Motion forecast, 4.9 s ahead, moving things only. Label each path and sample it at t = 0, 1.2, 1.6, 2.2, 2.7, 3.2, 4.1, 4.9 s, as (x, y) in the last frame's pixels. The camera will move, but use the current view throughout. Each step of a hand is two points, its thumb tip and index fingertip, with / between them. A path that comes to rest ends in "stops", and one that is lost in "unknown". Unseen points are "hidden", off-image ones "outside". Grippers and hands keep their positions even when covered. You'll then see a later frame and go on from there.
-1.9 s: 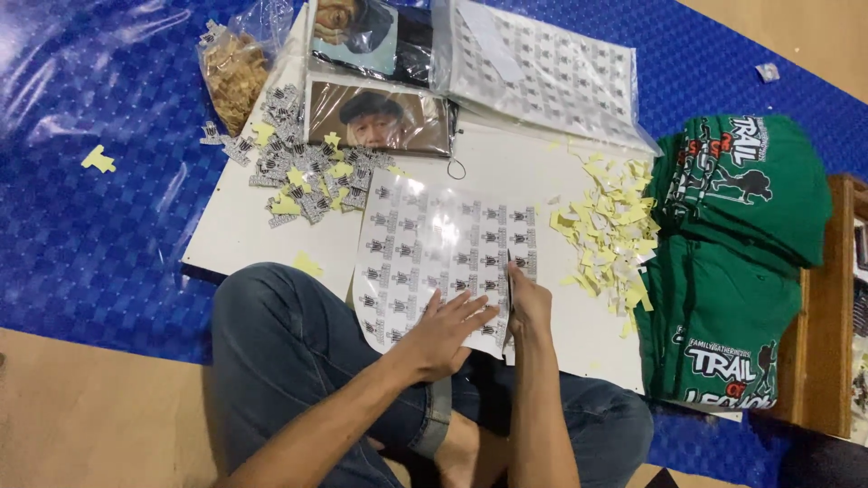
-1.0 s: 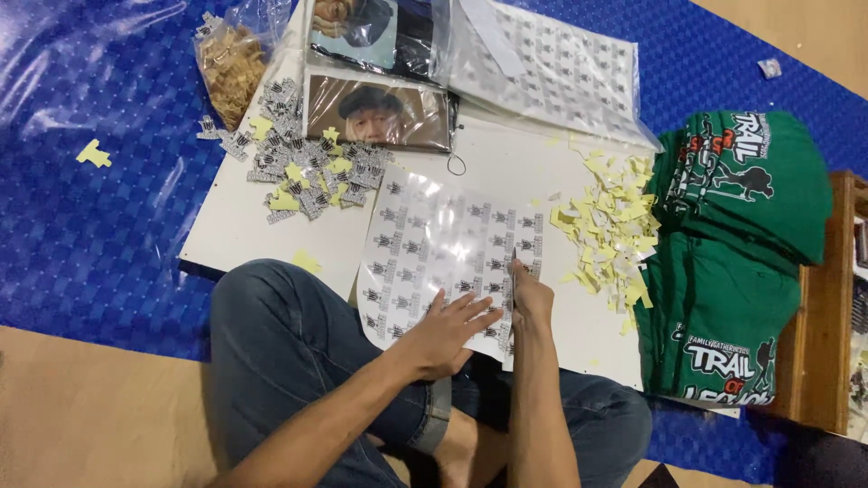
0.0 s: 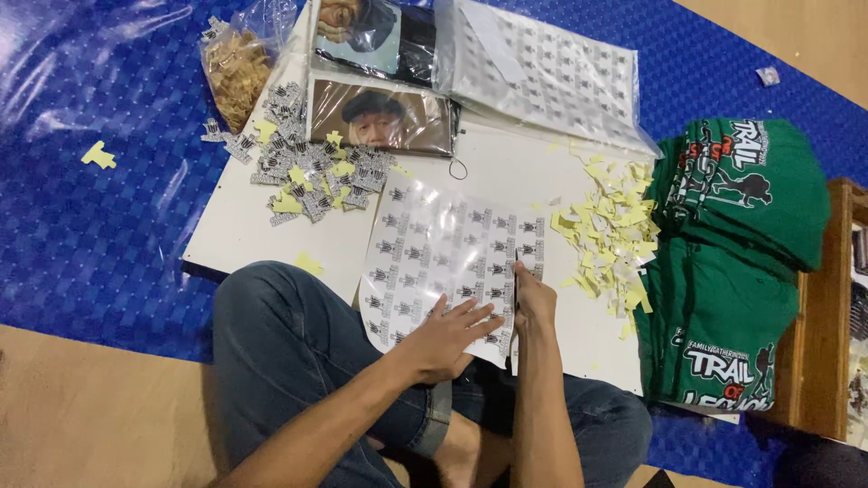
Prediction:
small dark scissors: (517, 272) (521, 272) (520, 279) (533, 274) (534, 271) (536, 272) (536, 277) (526, 274)
left hand: (462, 354)/(503, 322) (465, 360)/(505, 328) (463, 354)/(504, 322) (458, 351)/(511, 312) (463, 357)/(512, 322) (460, 360)/(512, 331) (462, 363)/(512, 333) (476, 374)/(508, 332)
right hand: (516, 263)/(512, 273) (518, 257)/(516, 272) (516, 276)/(514, 292) (533, 266)/(528, 282) (536, 261)/(528, 276) (525, 255)/(526, 274) (535, 269)/(535, 279) (524, 260)/(526, 277)

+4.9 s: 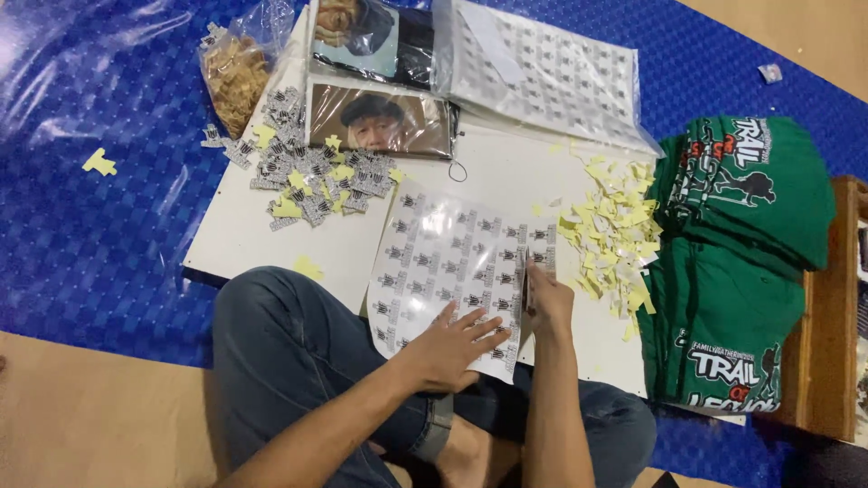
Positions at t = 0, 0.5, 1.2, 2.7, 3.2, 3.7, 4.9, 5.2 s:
white sticker sheet with black logos: (458, 281) (463, 276) (470, 272) (440, 366) (440, 367) (440, 368) stops
small dark scissors: (526, 275) (533, 261) (555, 246) (509, 299) (511, 299) (508, 297) (515, 299) (515, 299)
left hand: (476, 377)/(508, 334) (521, 244)/(518, 204) (547, 197)/(530, 188) (489, 287)/(482, 275) (490, 284)/(485, 273) (492, 285)/(487, 274) (496, 290)/(487, 288) (496, 289)/(487, 288)
right hand: (523, 261)/(526, 279) (531, 259)/(529, 265) (564, 245)/(551, 249) (506, 295)/(502, 300) stops

